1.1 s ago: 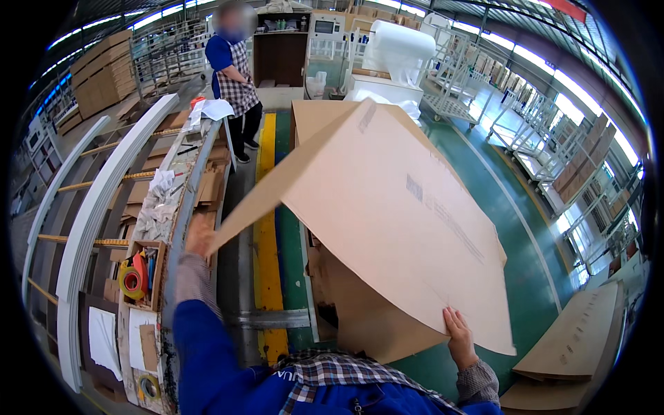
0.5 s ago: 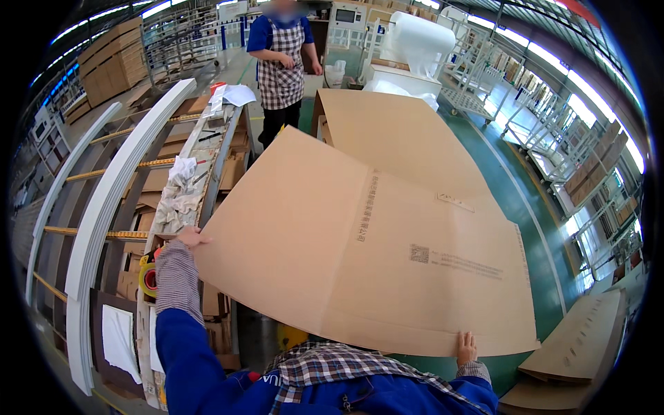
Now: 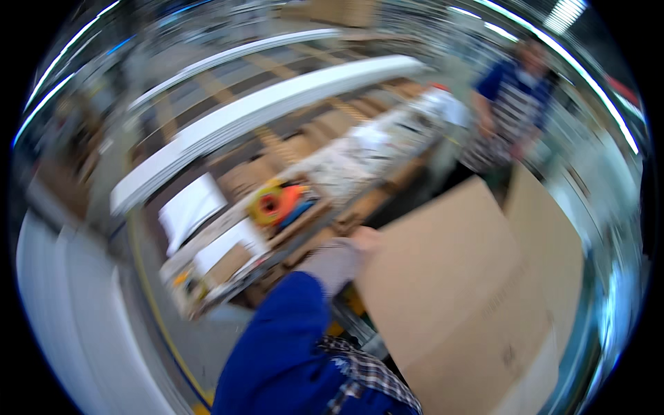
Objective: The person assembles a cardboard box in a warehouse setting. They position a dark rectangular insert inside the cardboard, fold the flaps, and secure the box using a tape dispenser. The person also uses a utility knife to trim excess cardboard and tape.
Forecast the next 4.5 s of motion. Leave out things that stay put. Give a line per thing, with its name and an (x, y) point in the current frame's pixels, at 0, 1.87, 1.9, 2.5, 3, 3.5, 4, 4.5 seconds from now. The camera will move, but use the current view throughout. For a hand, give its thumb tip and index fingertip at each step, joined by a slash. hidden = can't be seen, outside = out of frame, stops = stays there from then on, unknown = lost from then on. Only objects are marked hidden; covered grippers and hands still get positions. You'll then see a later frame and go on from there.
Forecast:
printed cardboard sheet: (462, 301) (556, 232) stops
dark brown wooden panel: (192, 216) (180, 181) (181, 182) (171, 185) (201, 207) (350, 212) (469, 237) (484, 204)
white cloth: (192, 210) (194, 183) (193, 183) (202, 192) (202, 192) (202, 192) (202, 192) hidden
left hand: (381, 245)/(377, 247) (187, 213)/(174, 205) (183, 215)/(169, 209) (166, 241)/(169, 256) (167, 263)/(172, 273) (221, 248)/(211, 251) (352, 232)/(343, 220) (404, 199)/(396, 194)
right hand: (459, 414)/(471, 407) (246, 194)/(257, 202) (246, 194)/(257, 202) (250, 191)/(261, 203) (269, 221)/(283, 234) (374, 255)/(375, 258) (460, 305)/(454, 309) (474, 275)/(466, 287)

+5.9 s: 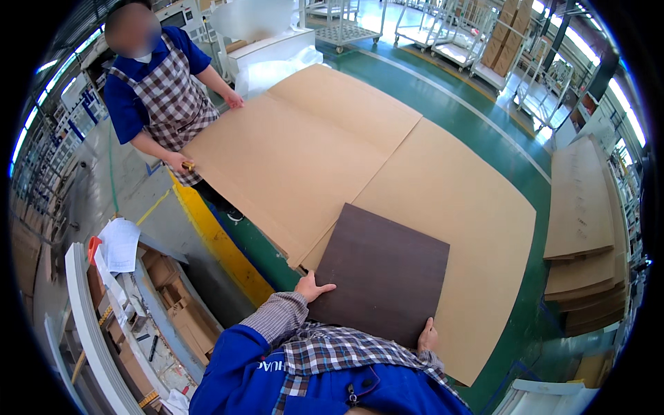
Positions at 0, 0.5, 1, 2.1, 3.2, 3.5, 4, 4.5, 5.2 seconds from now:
dark brown wooden panel: (382, 275) (358, 273) (350, 263) (352, 259) (261, 201) (257, 204) (313, 235) (356, 269) (362, 267)
left hand: (334, 286)/(314, 275) (309, 274)/(300, 276) (293, 264)/(287, 269) (298, 266)/(288, 267) (216, 243)/(217, 249) (209, 238)/(210, 246) (260, 251)/(253, 256) (304, 272)/(292, 268) (300, 274)/(295, 278)
right hand: (432, 318)/(425, 328) (412, 319)/(407, 333) (398, 320)/(392, 335) (401, 307)/(404, 317) (333, 205)/(339, 225) (324, 216)/(331, 233) (372, 278)/(371, 294) (397, 321)/(396, 332) (404, 325)/(407, 332)

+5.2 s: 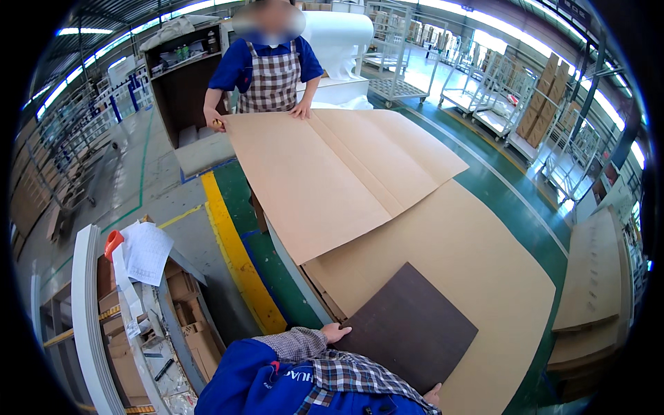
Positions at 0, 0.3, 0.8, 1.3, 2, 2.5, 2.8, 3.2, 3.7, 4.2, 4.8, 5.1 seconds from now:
dark brown wooden panel: (410, 327) (413, 327) (386, 275) (300, 222) (281, 221) (276, 224) (277, 229) (289, 214) (303, 203) (298, 200) stops
left hand: (351, 328)/(341, 330) (357, 330)/(343, 327) (322, 266)/(312, 267) (258, 191)/(254, 193) (244, 233)/(246, 242) (235, 237)/(231, 245) (247, 258)/(253, 270) (253, 236)/(251, 247) (267, 222)/(261, 235) (259, 226)/(255, 233) (256, 241)/(255, 244) (267, 242)/(264, 245)
right hand: (439, 382)/(438, 389) (445, 381)/(439, 390) (431, 333)/(420, 336) (316, 271)/(310, 276) (269, 265)/(270, 278) (347, 266)/(348, 271) (353, 255)/(357, 263) (370, 247)/(382, 260) (388, 250)/(387, 258) (375, 249)/(378, 257) (394, 238)/(396, 244) (394, 227)/(397, 229)

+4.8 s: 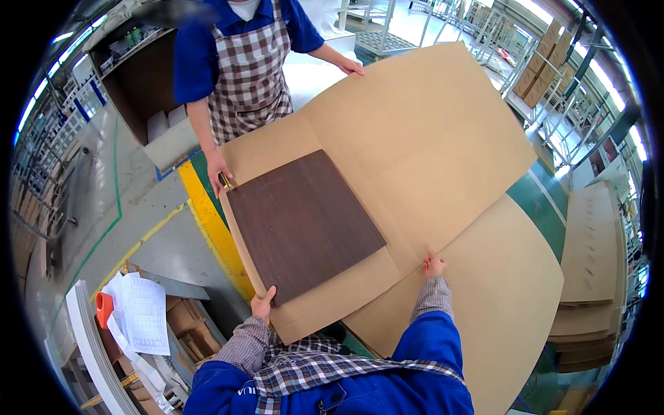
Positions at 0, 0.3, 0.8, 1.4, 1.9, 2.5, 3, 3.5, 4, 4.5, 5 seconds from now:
printed cardboard sheet: (373, 182) (373, 182) (452, 174) (242, 257) (276, 245) (248, 220) (226, 230) (215, 235) (229, 251) (226, 252) (228, 259)
dark brown wooden panel: (304, 223) (311, 224) (351, 236) hidden hidden hidden hidden hidden hidden hidden hidden
left hand: (273, 289)/(270, 288) (287, 289)/(281, 288) (322, 300)/(307, 302) (300, 309)/(287, 308) (258, 325)/(260, 324) (242, 309)/(249, 309) (246, 304)/(256, 301) (247, 316)/(260, 298) (304, 292)/(298, 291) (306, 290)/(304, 291) (218, 324)/(228, 316)
right hand: (427, 251)/(428, 254) (428, 240)/(430, 239) (451, 263)/(450, 261) (432, 295)/(424, 282) (395, 301)/(386, 285) (342, 212)/(359, 195) (300, 231)/(312, 207) (302, 228)/(311, 202) (308, 225)/(306, 208) (272, 260)/(265, 251) (329, 240)/(331, 220)

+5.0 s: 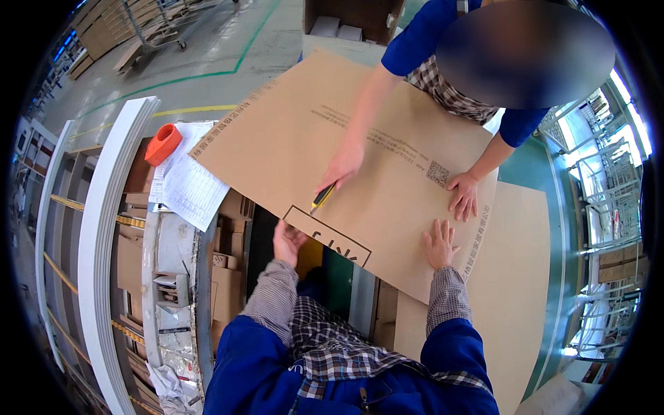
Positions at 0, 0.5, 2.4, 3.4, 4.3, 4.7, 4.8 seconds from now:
printed cardboard sheet: (353, 182) (350, 182) (372, 164) (412, 194) (420, 207) (405, 194) (412, 199)
cardboard offcut: hidden hidden hidden (300, 132) (209, 155) (142, 226) (143, 233)
left hand: (281, 220)/(295, 220) (267, 195)/(266, 194) (262, 194)/(261, 193) (267, 191)/(265, 188) (183, 234)/(189, 231) (153, 309)/(162, 304) (155, 323)/(163, 318)

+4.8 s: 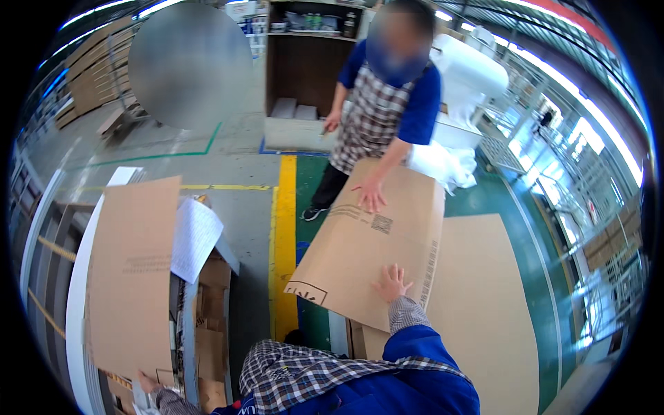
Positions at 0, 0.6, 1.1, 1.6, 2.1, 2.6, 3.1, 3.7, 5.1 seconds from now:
printed cardboard sheet: (371, 247) (389, 247) (392, 246) (389, 245) (404, 227) (450, 265) (451, 275) (442, 275) (444, 273)
dark brown wooden panel: hidden hidden hidden hidden hidden (405, 227) (390, 239) stops
cardboard offcut: (133, 278) (151, 198) stops
left hand: (138, 363)/(147, 361) (283, 290)/(282, 293) (326, 259)/(316, 253) (324, 256)/(324, 261) (348, 212)/(348, 227) (433, 257)/(434, 264) (316, 242)/(301, 241) (308, 238)/(296, 237) (311, 239)/(299, 233)
right hand: (375, 285)/(387, 268) (393, 303)/(428, 297) (404, 308)/(432, 312) (394, 323)/(413, 334) (387, 326)/(423, 320) (415, 338)/(428, 341) (431, 354)/(433, 357) (444, 362)/(437, 358) (439, 377)/(433, 369)

